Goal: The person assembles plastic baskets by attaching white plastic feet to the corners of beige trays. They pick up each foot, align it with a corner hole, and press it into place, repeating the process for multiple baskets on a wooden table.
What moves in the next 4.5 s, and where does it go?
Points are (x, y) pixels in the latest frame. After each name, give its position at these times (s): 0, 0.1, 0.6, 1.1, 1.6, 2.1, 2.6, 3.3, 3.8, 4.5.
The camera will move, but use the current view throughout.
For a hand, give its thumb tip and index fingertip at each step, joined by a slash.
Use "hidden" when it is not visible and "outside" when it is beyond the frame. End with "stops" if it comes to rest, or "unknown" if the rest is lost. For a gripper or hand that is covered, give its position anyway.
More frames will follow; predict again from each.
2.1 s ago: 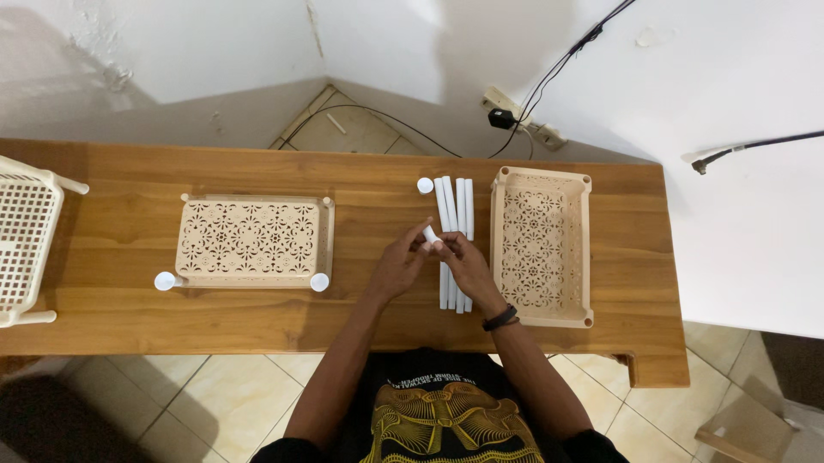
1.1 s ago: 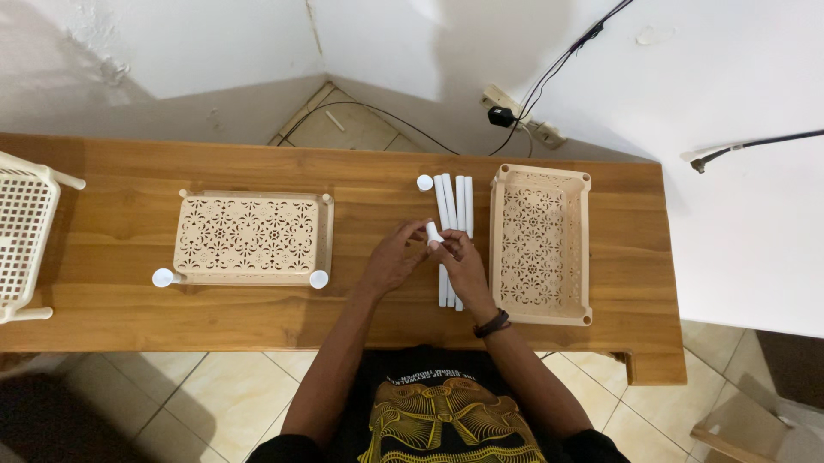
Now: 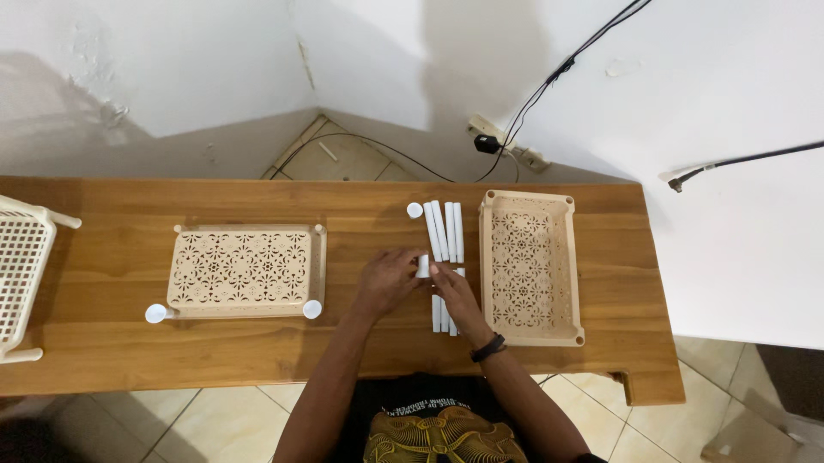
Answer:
left hand: (425, 278)/(421, 252) (427, 279)/(424, 256) (434, 284)/(429, 260) (434, 283)/(428, 246) (430, 277)/(423, 247) (435, 289)/(431, 256) (429, 276)/(419, 262) (426, 274)/(420, 257) (427, 276)/(425, 257) (424, 273)/(434, 273)
right hand: (434, 269)/(418, 268) (427, 271)/(421, 267) (431, 268)/(418, 266) (431, 274)/(425, 264) (426, 271)/(424, 257) (434, 259)/(426, 259) (441, 255)/(426, 274) (443, 253)/(425, 254) (425, 277)/(430, 250) (438, 264)/(428, 257)

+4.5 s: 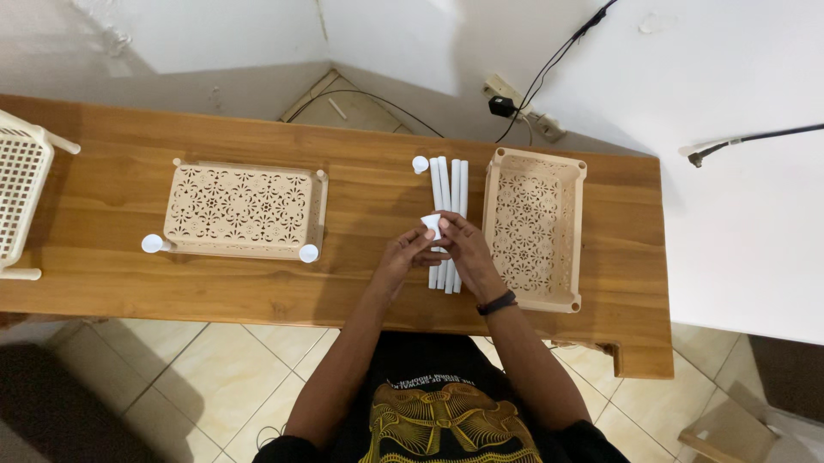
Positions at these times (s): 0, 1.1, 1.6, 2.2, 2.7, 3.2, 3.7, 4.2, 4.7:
white plastic foot: (433, 226) (427, 232) (431, 228) (434, 228) (422, 230) (368, 217) (296, 208) (249, 201) (237, 197)
left hand: (430, 231)/(440, 233) (423, 231)/(433, 223) (434, 237)/(434, 218) (436, 237)/(440, 219) (426, 238)/(429, 217) (370, 225)/(376, 207) (294, 217)/(302, 194) (247, 210)/(257, 187) (235, 206)/(246, 189)
right hand: (445, 222)/(435, 216) (439, 239)/(435, 232) (437, 241)/(438, 229) (435, 237)/(438, 223) (424, 239)/(426, 222) (374, 230)/(377, 209) (301, 219)/(309, 199) (251, 211)/(262, 193) (235, 215)/(247, 195)

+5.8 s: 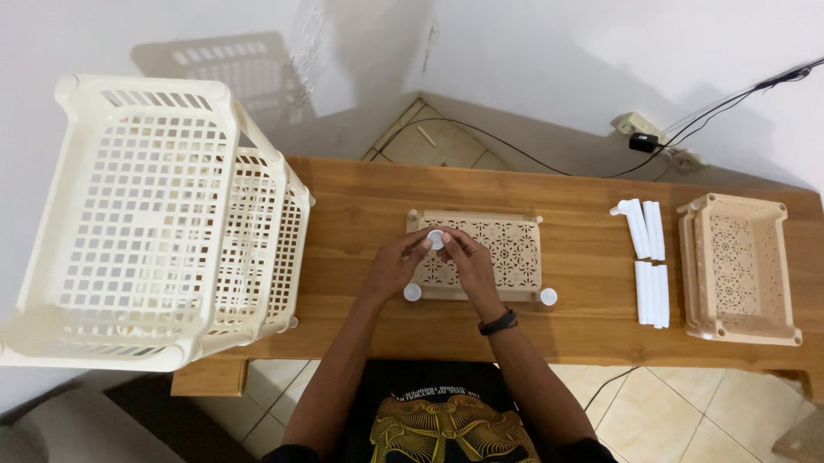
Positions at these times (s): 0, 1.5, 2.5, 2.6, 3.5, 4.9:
white plastic foot: (435, 239) (420, 206) (421, 210) (421, 210) (420, 211) (415, 214)
left hand: (430, 243)/(434, 228) (424, 215)/(418, 206) (424, 220)/(421, 207) (424, 220)/(420, 208) (423, 222)/(420, 209) (420, 210)/(412, 184)
right hand: (445, 237)/(436, 231) (429, 203)/(427, 200) (429, 209)/(429, 205) (429, 209)/(429, 205) (429, 210)/(427, 208) (430, 207)/(444, 176)

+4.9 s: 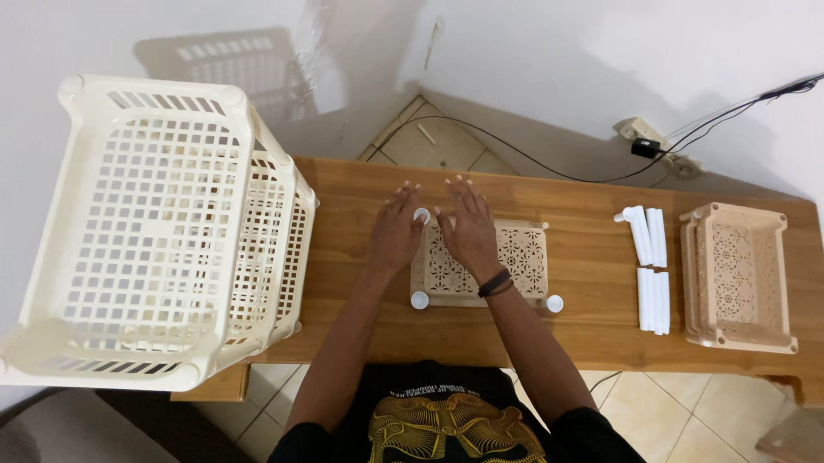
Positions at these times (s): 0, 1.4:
left hand: (425, 214)/(417, 186) (557, 241)/(551, 208)
right hand: (435, 210)/(450, 179) (572, 239)/(594, 210)

